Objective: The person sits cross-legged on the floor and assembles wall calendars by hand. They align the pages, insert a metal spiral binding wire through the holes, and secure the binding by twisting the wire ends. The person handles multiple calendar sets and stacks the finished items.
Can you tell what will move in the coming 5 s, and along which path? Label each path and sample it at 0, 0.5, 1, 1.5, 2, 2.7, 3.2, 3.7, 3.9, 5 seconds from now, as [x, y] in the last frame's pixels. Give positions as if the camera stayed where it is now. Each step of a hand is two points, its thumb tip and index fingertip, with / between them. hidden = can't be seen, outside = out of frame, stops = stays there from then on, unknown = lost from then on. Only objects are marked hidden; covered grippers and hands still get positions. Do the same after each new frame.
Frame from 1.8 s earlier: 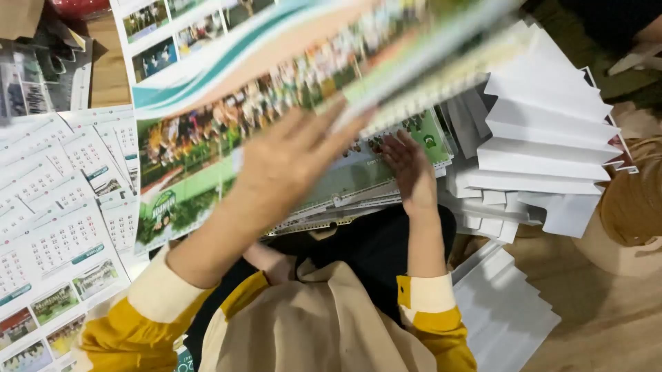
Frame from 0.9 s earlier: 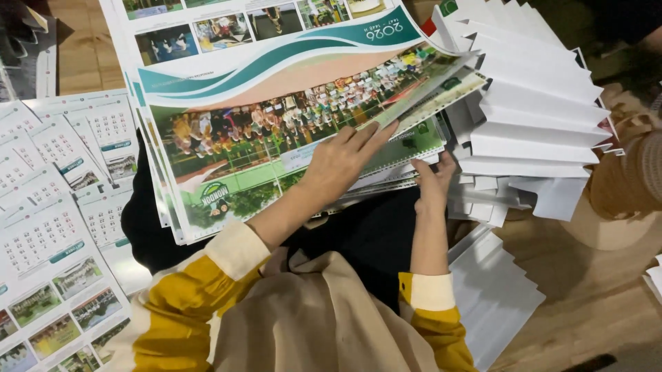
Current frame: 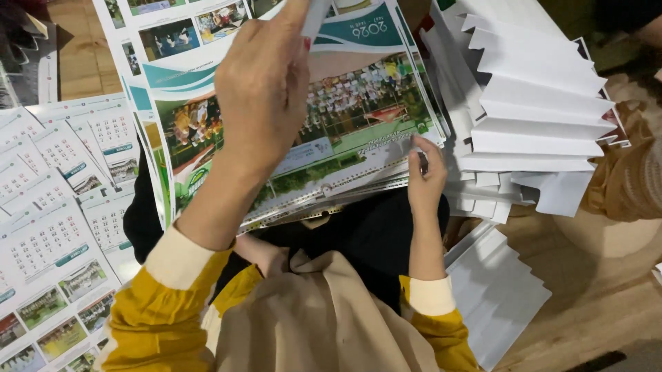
set of 2026 calendar pages with colourful group photo: [212, 72] [270, 88] [270, 88] [252, 77] [268, 71] [267, 75] [267, 75] [267, 75] [266, 76] [255, 77]
left hand: [287, 35]/outside [357, 203]/[365, 195] [361, 214]/[357, 170] [324, 97]/[347, 88] [362, 200]/[368, 174] [368, 193]/[372, 172] [368, 189]/[373, 169] [369, 190]/[375, 166] [369, 182]/[374, 163] [368, 183]/[369, 175]
right hand: [415, 152]/[413, 139] [462, 189]/[427, 168] [421, 197]/[409, 182] [400, 198]/[415, 216] [403, 193]/[403, 186] [396, 185]/[419, 179] [395, 173]/[399, 158] [406, 178]/[402, 170] [400, 172]/[399, 164] [388, 168]/[384, 170]

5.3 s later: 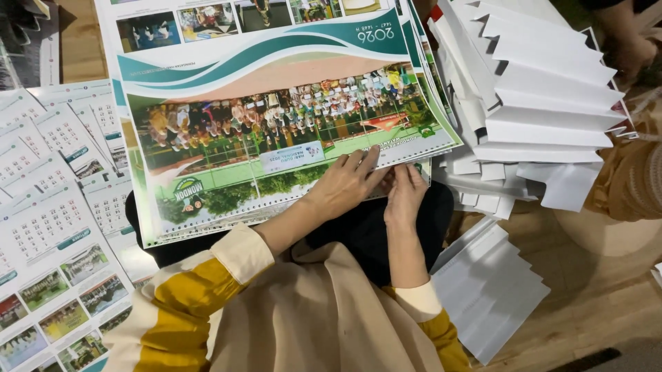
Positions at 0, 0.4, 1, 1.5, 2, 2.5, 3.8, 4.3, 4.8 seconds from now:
set of 2026 calendar pages with colourful group photo: [264, 60] [261, 58] [259, 54] [243, 42] [204, 45] [187, 44] [257, 66] [236, 49] [184, 34]
left hand: [378, 173]/[381, 166] [373, 162]/[393, 146] [331, 84]/[332, 83] [306, 55]/[304, 53] [233, 29]/[230, 32] outside [353, 169]/[353, 172] [279, 94]/[287, 99] [179, 74]/[185, 76]
right hand: [393, 153]/[391, 153] [395, 159]/[392, 156] [395, 159]/[395, 169] [396, 159]/[394, 170] [403, 157]/[398, 173] [402, 158]/[397, 172] [393, 160]/[404, 153] [398, 163]/[426, 158] [406, 143]/[450, 128]

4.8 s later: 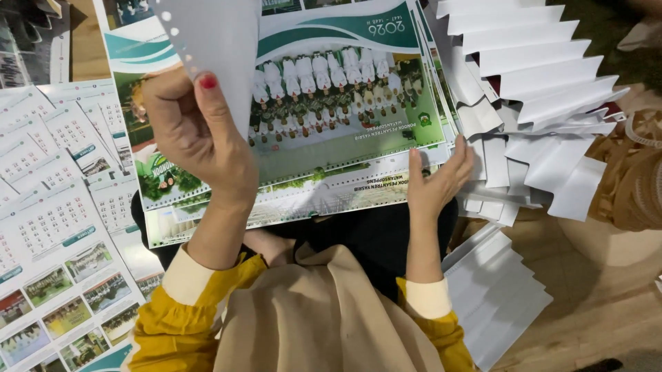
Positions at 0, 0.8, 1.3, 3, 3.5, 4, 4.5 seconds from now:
set of 2026 calendar pages with colourful group photo: [207, 41] [241, 40] [256, 51] hidden [206, 74] [239, 78] [226, 81]
left hand: [201, 80]/[206, 82] [351, 152]/[352, 146] [343, 167]/[333, 141] unknown
right hand: [415, 150]/[459, 136] [394, 142]/[431, 128] [421, 154]/[425, 132] [371, 157]/[371, 145] [386, 145]/[350, 127] [381, 138]/[378, 125] [372, 136]/[377, 121]

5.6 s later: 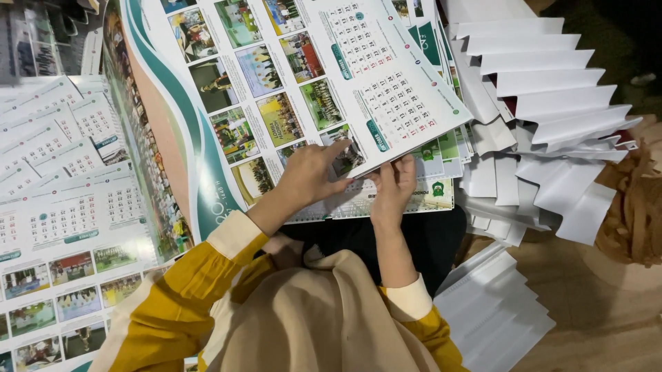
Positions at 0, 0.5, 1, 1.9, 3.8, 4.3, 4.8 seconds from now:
set of 2026 calendar pages with colourful group photo: [259, 98] [253, 98] [252, 97] [232, 117] [62, 301] stops
left hand: [349, 181]/[348, 146] [360, 185]/[350, 139] [354, 172]/[359, 139] [133, 196]/[132, 203] [42, 253]/outside [359, 192]/[364, 145] [336, 142]/[343, 128]
right hand: [384, 161]/[393, 151] [385, 159]/[392, 151] [385, 155]/[400, 140] [380, 162]/[409, 141] [412, 164]/[445, 158] [433, 150]/[444, 156] [450, 155]/[449, 152]

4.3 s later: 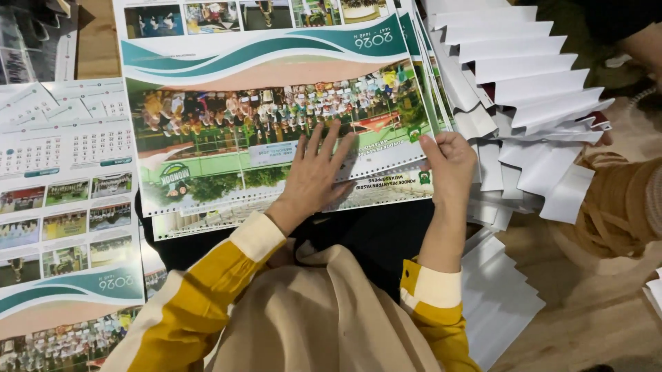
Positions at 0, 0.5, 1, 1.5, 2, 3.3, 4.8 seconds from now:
2026 calendar page with colourful group photo: [269, 57] [263, 50] [218, 50] [206, 47] [249, 56] [210, 39] [229, 57]
2026 calendar page with white-uniform group photo: hidden [388, 89] [388, 89] [338, 58] [401, 83] [518, 98] [404, 38]
left hand: [350, 182]/[354, 133] [327, 130]/[332, 115] [247, 106]/[243, 77] [261, 117]/[267, 86] [326, 138]/[345, 122] [268, 104]/[280, 78] [318, 134]/[330, 123]
right hand: [422, 137]/[433, 142] [438, 143]/[437, 140] [407, 140]/[442, 135] [419, 141]/[445, 133] [368, 134]/[396, 150] [594, 226]/[590, 226] [408, 152]/[437, 148]

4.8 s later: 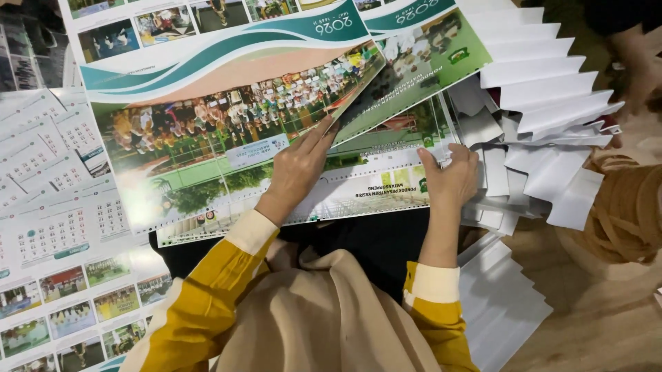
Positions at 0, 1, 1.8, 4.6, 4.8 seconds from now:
2026 calendar page with colourful group photo: [228, 67] [239, 76] [240, 66] [270, 83] [270, 83]
2026 calendar page with white-uniform group photo: [409, 41] [417, 38] [393, 10] outside [616, 100]
2026 calendar page with colourful group photo: [398, 124] [425, 113] [393, 49] [523, 143] [426, 109]
left hand: [323, 141]/[335, 130] [351, 155]/[360, 140] [336, 134]/[347, 114] [527, 126]/[531, 77] [421, 113]/[421, 79]
right hand: [419, 153]/[450, 148] [405, 139]/[420, 123] [411, 145]/[434, 127] outside [617, 251]/[623, 228]

